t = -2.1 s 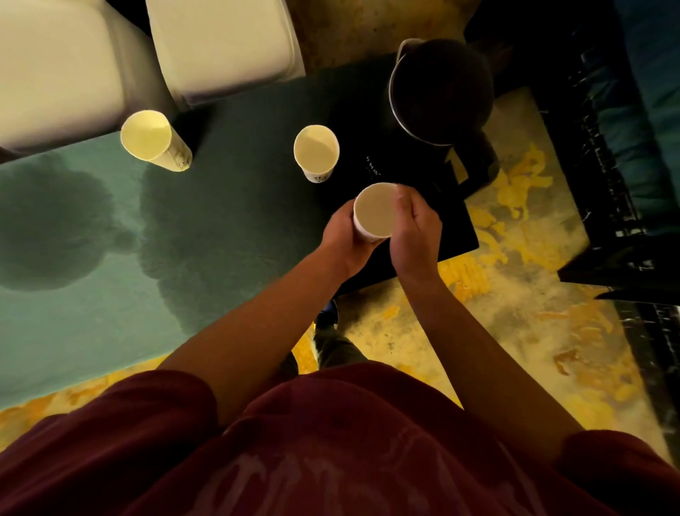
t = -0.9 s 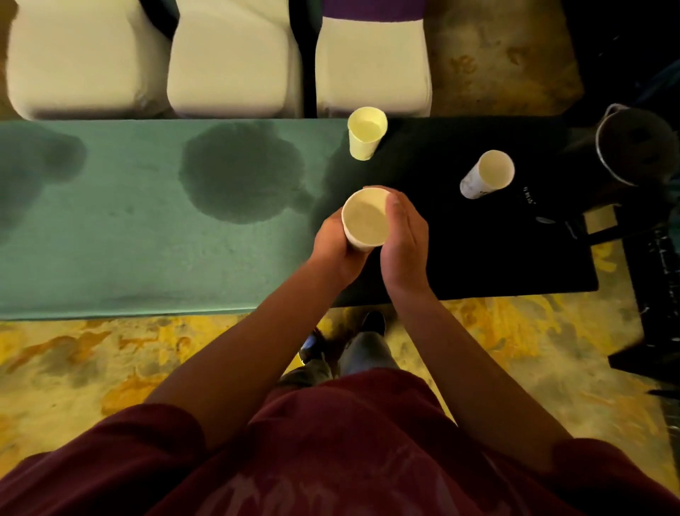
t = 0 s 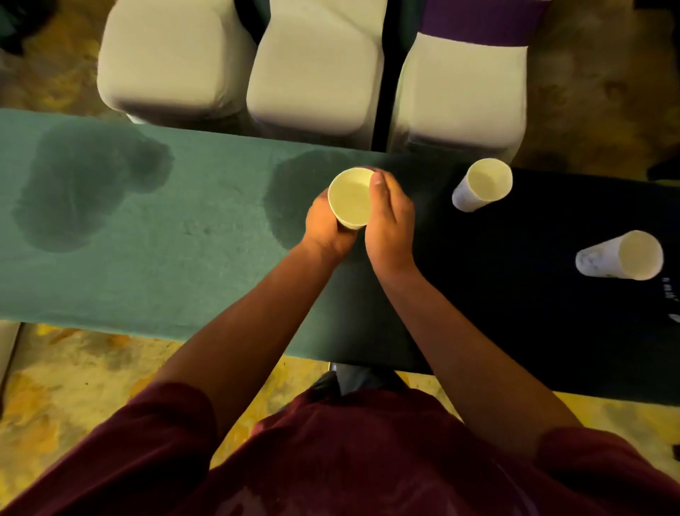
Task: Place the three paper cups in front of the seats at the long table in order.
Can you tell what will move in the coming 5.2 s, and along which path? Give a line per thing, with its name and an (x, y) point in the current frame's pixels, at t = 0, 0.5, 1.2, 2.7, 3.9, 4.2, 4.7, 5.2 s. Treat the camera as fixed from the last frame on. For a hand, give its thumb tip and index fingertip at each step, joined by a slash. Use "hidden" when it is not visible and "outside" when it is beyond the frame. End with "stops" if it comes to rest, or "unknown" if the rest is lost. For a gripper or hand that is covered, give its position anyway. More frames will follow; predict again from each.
white paper cup: (353, 199) (328, 176) stops
white paper cup: (620, 256) (620, 256) (620, 256) (620, 256) (622, 256) (631, 256) (644, 253) (497, 273)
left hand: (348, 190)/(359, 185) (320, 160)/(326, 162) (285, 163)/(297, 157) (508, 265)/(515, 272) (564, 233)/(576, 253) (592, 226)/(609, 251) (619, 227)/(646, 233) (472, 244)/(499, 247)
right hand: (377, 180)/(362, 177) (353, 156)/(337, 157) (346, 158)/(333, 162) outside (662, 252)/(639, 243) outside/(674, 239) outside (548, 254)/(531, 247)

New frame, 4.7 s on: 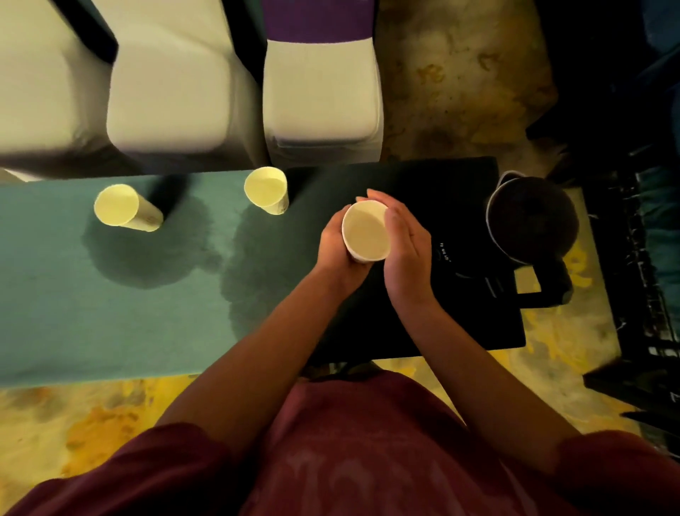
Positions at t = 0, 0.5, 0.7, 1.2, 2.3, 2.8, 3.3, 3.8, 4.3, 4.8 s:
white paper cup: (367, 232) (210, 273) (127, 295) outside outside outside outside outside stops
left hand: (354, 212)/(374, 214) (195, 255)/(216, 254) (111, 280)/(127, 279) outside outside outside outside outside outside outside
right hand: (392, 212)/(372, 197) (199, 260)/(163, 260) (99, 284)/(74, 282) outside outside outside outside outside outside outside

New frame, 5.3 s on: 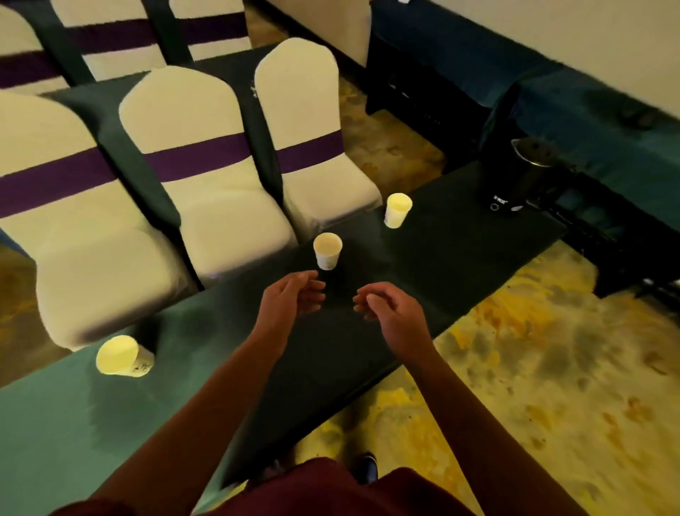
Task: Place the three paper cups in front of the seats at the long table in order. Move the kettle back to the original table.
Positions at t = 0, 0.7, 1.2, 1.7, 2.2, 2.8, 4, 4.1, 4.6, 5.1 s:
black electric kettle: (521, 176) (521, 176) (521, 176) (521, 176) (521, 176) (521, 176) (526, 159) (532, 155) (595, 129) outside
left hand: (302, 277)/(317, 275) (446, 251)/(455, 251) (516, 233)/(523, 234) (542, 211)/(546, 210) (506, 166)/(509, 167) (518, 129)/(523, 129) (523, 121)/(536, 129) (526, 120)/(543, 124) (597, 76)/(606, 86) outside
right hand: (370, 295)/(358, 292) (554, 313)/(538, 307) (643, 294)/(624, 289) outside/(666, 257) (634, 203)/(622, 199) (589, 165)/(584, 164) (560, 153)/(570, 156) (571, 143)/(580, 153) (657, 111)/(665, 128) outside

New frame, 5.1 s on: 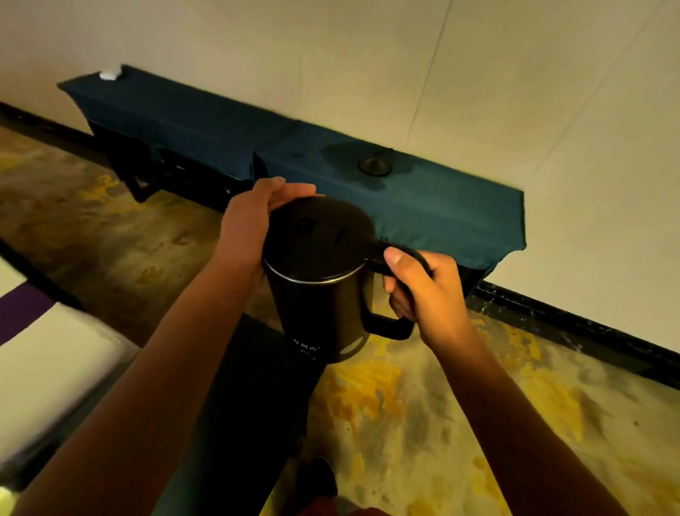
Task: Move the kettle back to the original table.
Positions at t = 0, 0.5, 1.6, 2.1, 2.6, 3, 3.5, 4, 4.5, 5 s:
black electric kettle: (321, 277) (422, 234) (434, 139) (401, 119) (380, 105) (367, 101) (360, 113) (371, 118) (381, 125) (387, 126)
left hand: (280, 181)/(317, 193) (398, 143)/(427, 153) (422, 93)/(435, 99) (391, 81)/(403, 88) (376, 76)/(383, 84) (365, 79)/(373, 82) (359, 91)/(366, 95) (368, 97)/(375, 100) (380, 108)/(385, 106) (385, 108)/(388, 109)
right hand: (389, 248)/(389, 291) (508, 209)/(488, 254) (475, 116)/(470, 146) (435, 103)/(430, 129) (407, 96)/(401, 108) (388, 93)/(387, 101) (379, 106)/(375, 114) (392, 108)/(388, 125) (403, 120)/(399, 128) (408, 121)/(405, 132)

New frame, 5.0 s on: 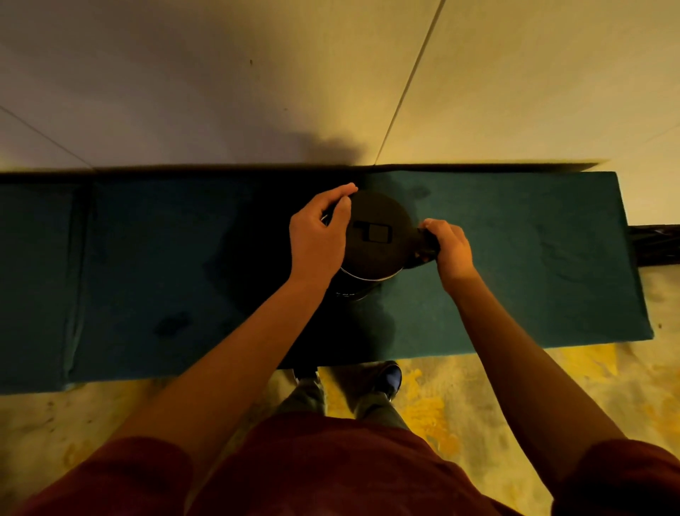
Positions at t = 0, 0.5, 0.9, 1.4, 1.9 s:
black electric kettle: (367, 244) (361, 251) (361, 259) (358, 262) (357, 274)
left hand: (342, 198)/(351, 186) (333, 204)/(342, 194) (332, 214)/(340, 206) (326, 219)/(334, 210) (323, 233)/(322, 222)
right hand: (425, 222)/(418, 238) (421, 226)/(418, 243) (417, 239)/(425, 260) (417, 233)/(424, 256) (424, 267)/(426, 252)

